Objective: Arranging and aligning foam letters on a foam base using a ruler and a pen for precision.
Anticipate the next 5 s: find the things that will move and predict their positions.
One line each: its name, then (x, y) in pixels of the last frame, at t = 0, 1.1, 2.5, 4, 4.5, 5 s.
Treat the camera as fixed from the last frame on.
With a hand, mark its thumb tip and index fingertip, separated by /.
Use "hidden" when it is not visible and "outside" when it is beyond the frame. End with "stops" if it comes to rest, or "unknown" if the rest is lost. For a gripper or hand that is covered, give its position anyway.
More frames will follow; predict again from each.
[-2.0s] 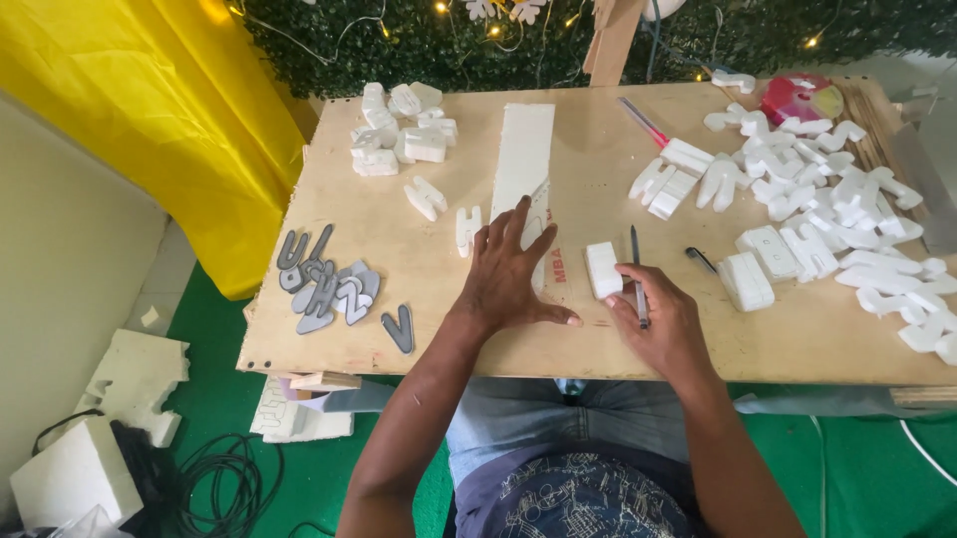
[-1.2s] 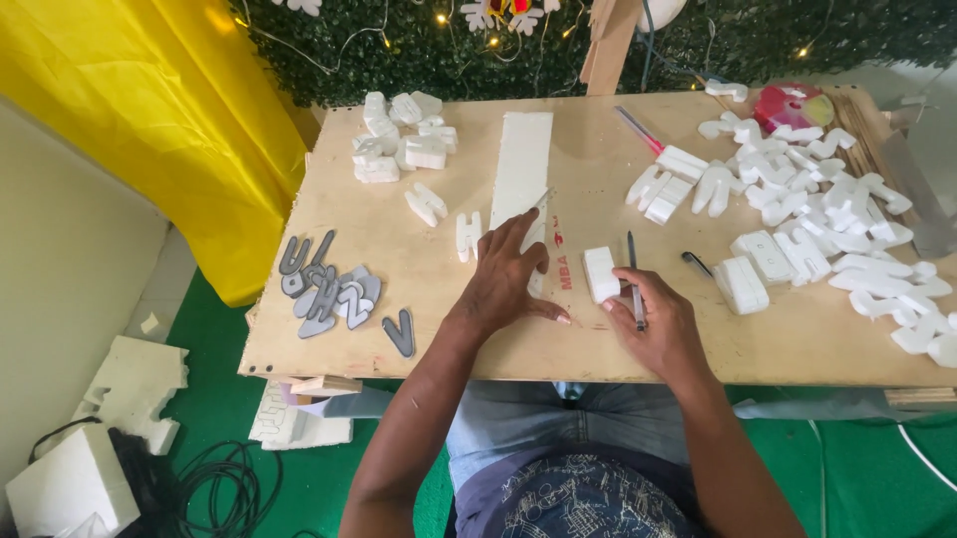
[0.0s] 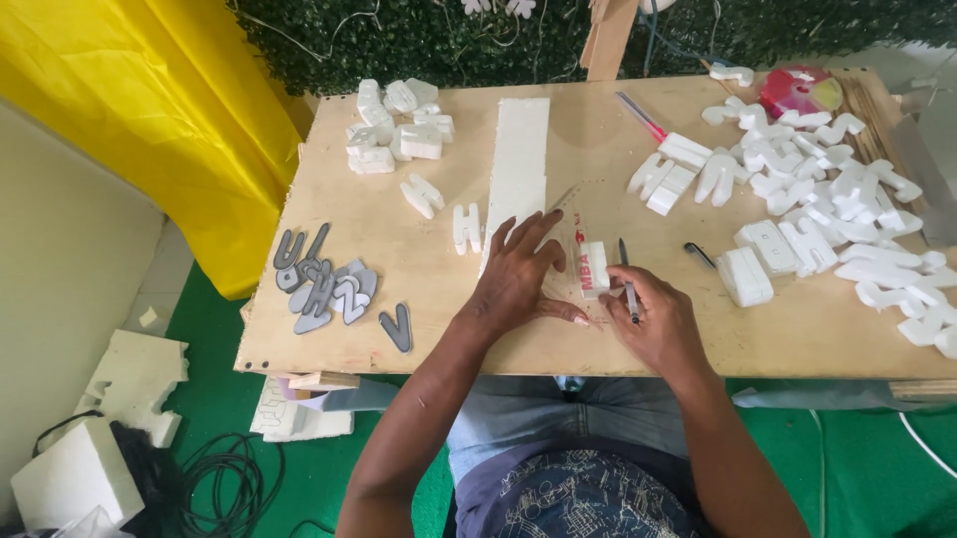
grey pen: (630, 279) (628, 281) (627, 281) (627, 275) (634, 301) (651, 330)
right hand: (607, 300)/(607, 270) (607, 300)/(607, 273) (607, 301)/(607, 271) (620, 281)/(610, 262) (626, 308)/(615, 288) (644, 334)/(632, 315)

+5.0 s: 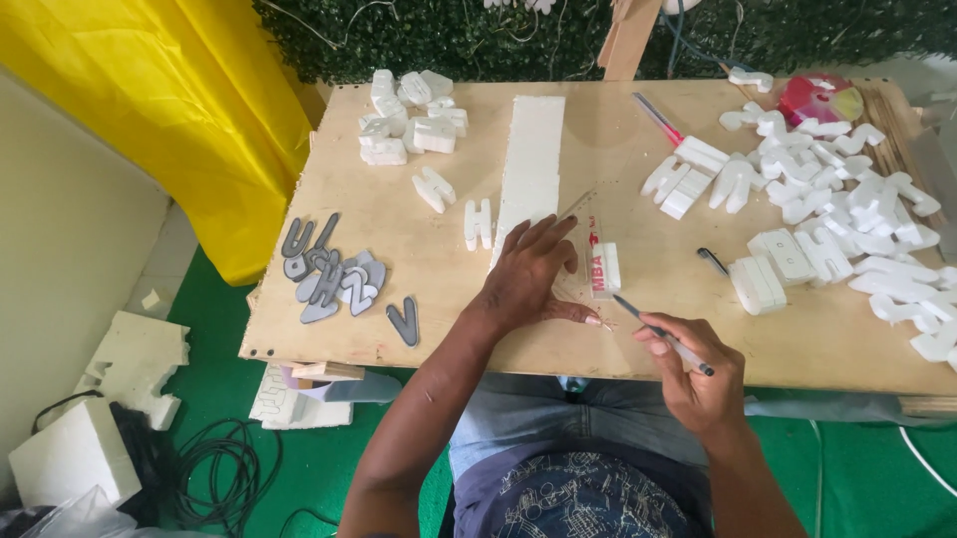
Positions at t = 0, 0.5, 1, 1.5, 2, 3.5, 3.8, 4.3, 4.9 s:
clear triangular ruler with red lettering: (583, 260) (582, 259) (584, 259) (583, 259) (574, 250) (554, 240) stops
grey pen: (662, 333) (661, 297) (643, 277) (650, 295) (672, 291) (732, 280) (717, 279) (738, 280) (743, 169)
thick white foam letter U: (606, 269) (606, 269) (606, 269) (606, 269) (606, 269) (690, 275) (678, 275) (706, 278) (713, 276)
left hand: (597, 321)/(570, 272) (597, 320)/(569, 271) (596, 322)/(569, 271) (597, 318)/(571, 270) (591, 308)/(561, 259) (575, 293)/(541, 249) stops
right hand: (654, 337)/(643, 317) (657, 302)/(646, 283) (635, 284)/(626, 265) (639, 297)/(633, 282) (663, 298)/(652, 279) (703, 302)/(718, 270) (709, 294)/(707, 267) (715, 299)/(720, 281) (714, 213)/(719, 181)

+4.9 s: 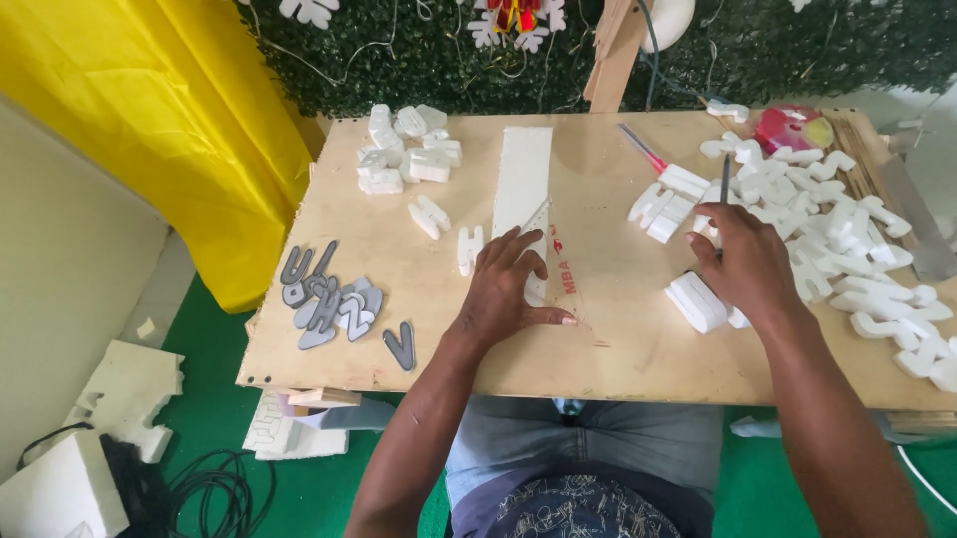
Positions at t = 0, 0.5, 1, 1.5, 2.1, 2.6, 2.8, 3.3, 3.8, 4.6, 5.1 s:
clear triangular ruler with red lettering: (550, 267) (556, 269) (558, 269) (557, 268) (558, 271) (559, 271) (559, 271) (560, 278) (562, 280) stops
grey pen: (722, 197) (700, 192) (652, 266) (626, 281) (660, 279) (666, 282) (636, 281) (628, 289) (624, 287) stops
thick white foam letter V: (668, 218) (671, 217) (617, 289) (599, 293) (605, 293) (606, 289) (590, 296) stops
left hand: (571, 323)/(538, 278) (576, 325)/(545, 279) (576, 328)/(546, 280) (574, 325)/(545, 279) (576, 323)/(546, 280) (575, 326)/(546, 282) (575, 328)/(546, 282) (576, 334)/(548, 286) (573, 339)/(550, 291) stops
right hand: (697, 238)/(701, 208) (669, 236)/(685, 199) (623, 319)/(626, 267) (593, 327)/(601, 288) (635, 304)/(638, 276) (618, 315)/(634, 288) (594, 330)/(610, 298) (597, 329)/(603, 303) stops

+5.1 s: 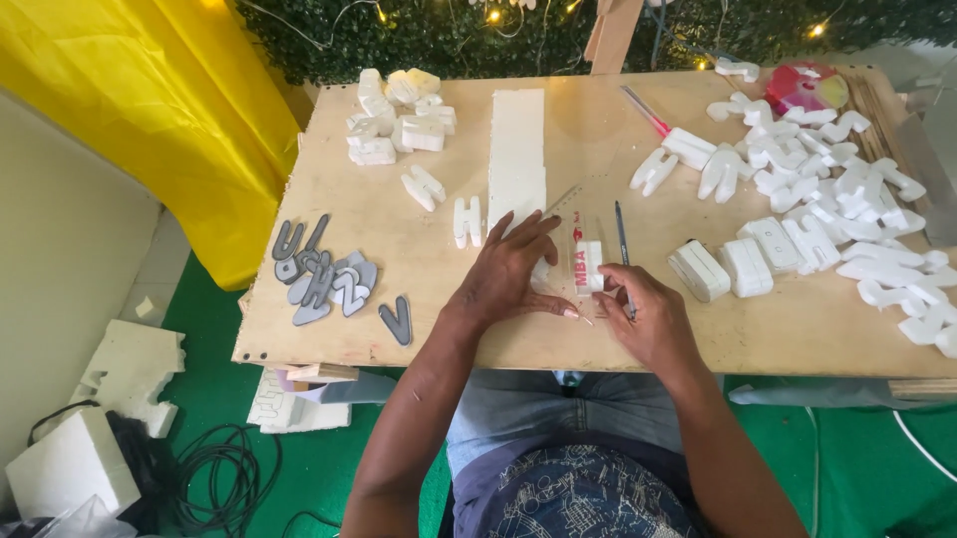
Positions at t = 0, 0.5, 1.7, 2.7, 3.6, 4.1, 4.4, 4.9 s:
grey pen: (624, 257) (625, 258) (639, 275) (621, 264) (630, 273) (620, 281) (622, 294) (634, 328)
right hand: (602, 297)/(600, 272) (603, 296)/(600, 272) (640, 290)/(625, 265) (602, 290)/(607, 260) (629, 291)/(615, 265) (622, 297)/(607, 272) (626, 311)/(611, 286) (639, 339)/(619, 319)

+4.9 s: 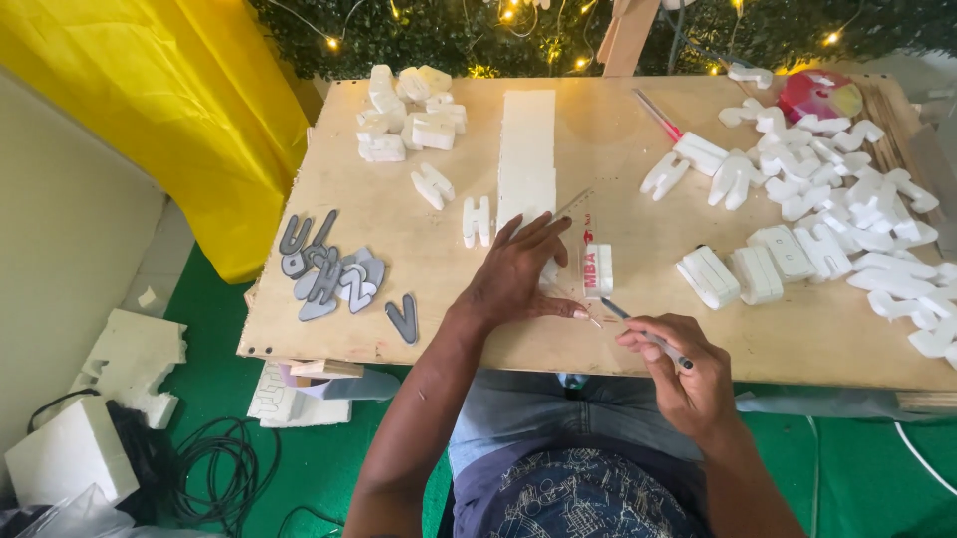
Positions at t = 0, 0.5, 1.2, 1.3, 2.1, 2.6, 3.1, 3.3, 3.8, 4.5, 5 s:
clear triangular ruler with red lettering: (577, 257) (577, 257) (578, 257) (576, 257) (576, 248) (562, 222) (564, 230) (568, 233) (572, 244) (572, 255) (574, 256)
grey pen: (644, 330) (647, 318) (652, 288) (649, 281) (646, 279) (643, 272) (646, 267) (658, 267) (636, 264) (622, 264) (621, 266)
thick white foam letter V: (598, 271) (598, 271) (598, 271) (598, 271) (598, 271) (612, 268) (622, 270) (616, 264) (605, 265) (594, 266) (594, 266)
left hand: (585, 318)/(564, 267) (584, 315)/(563, 266) (584, 319)/(563, 266) (585, 318)/(562, 267) (584, 309)/(562, 260) (583, 287)/(548, 238) (583, 292)/(549, 245) (583, 293)/(551, 247) (585, 303)/(559, 256) (579, 311)/(561, 265) (579, 316)/(563, 269)
right hand: (649, 341)/(628, 321) (652, 322)/(629, 312) (655, 296)/(638, 280) (650, 291)/(633, 274) (626, 299)/(630, 277) (620, 296)/(629, 272) (622, 293)/(632, 262) (633, 292)/(644, 265) (614, 297)/(628, 259) (602, 301)/(610, 258) (606, 301)/(609, 262)

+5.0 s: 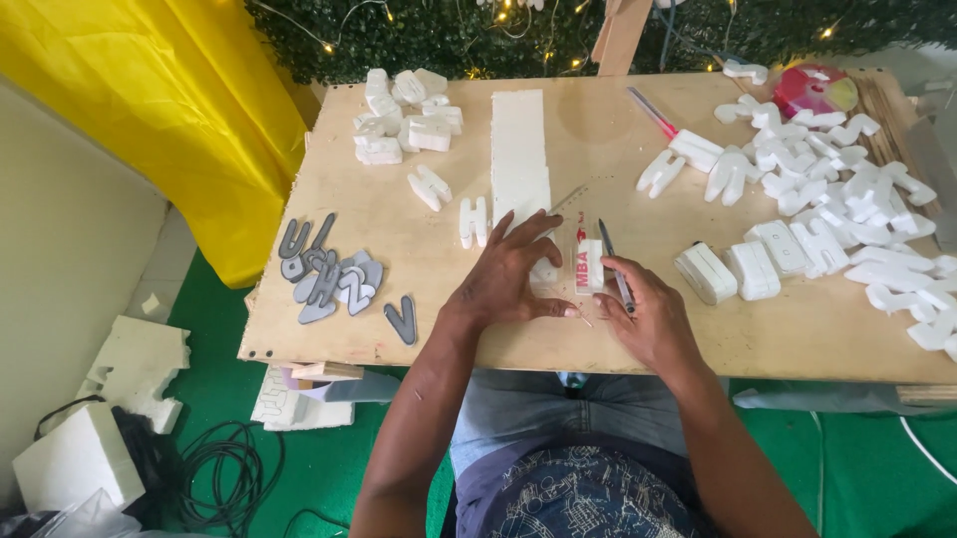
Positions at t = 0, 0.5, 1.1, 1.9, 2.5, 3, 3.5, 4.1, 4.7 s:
grey pen: (616, 265) (618, 266) (630, 267) (628, 273) (626, 280) (649, 321) (659, 301) (655, 277) (620, 248)
left hand: (574, 315)/(558, 268) (576, 317)/(563, 259) (573, 316)/(565, 242) (574, 317)/(564, 250) (575, 317)/(563, 251) (575, 317)/(562, 253) (573, 314)/(562, 272) (569, 308)/(559, 268) (573, 297)/(556, 259)
right hand: (601, 299)/(604, 261) (597, 299)/(605, 262) (620, 286)/(615, 262) (625, 290)/(613, 266) (622, 292)/(609, 275) (649, 326)/(633, 316) (661, 307)/(644, 293) (649, 294)/(636, 275) (591, 295)/(608, 248)

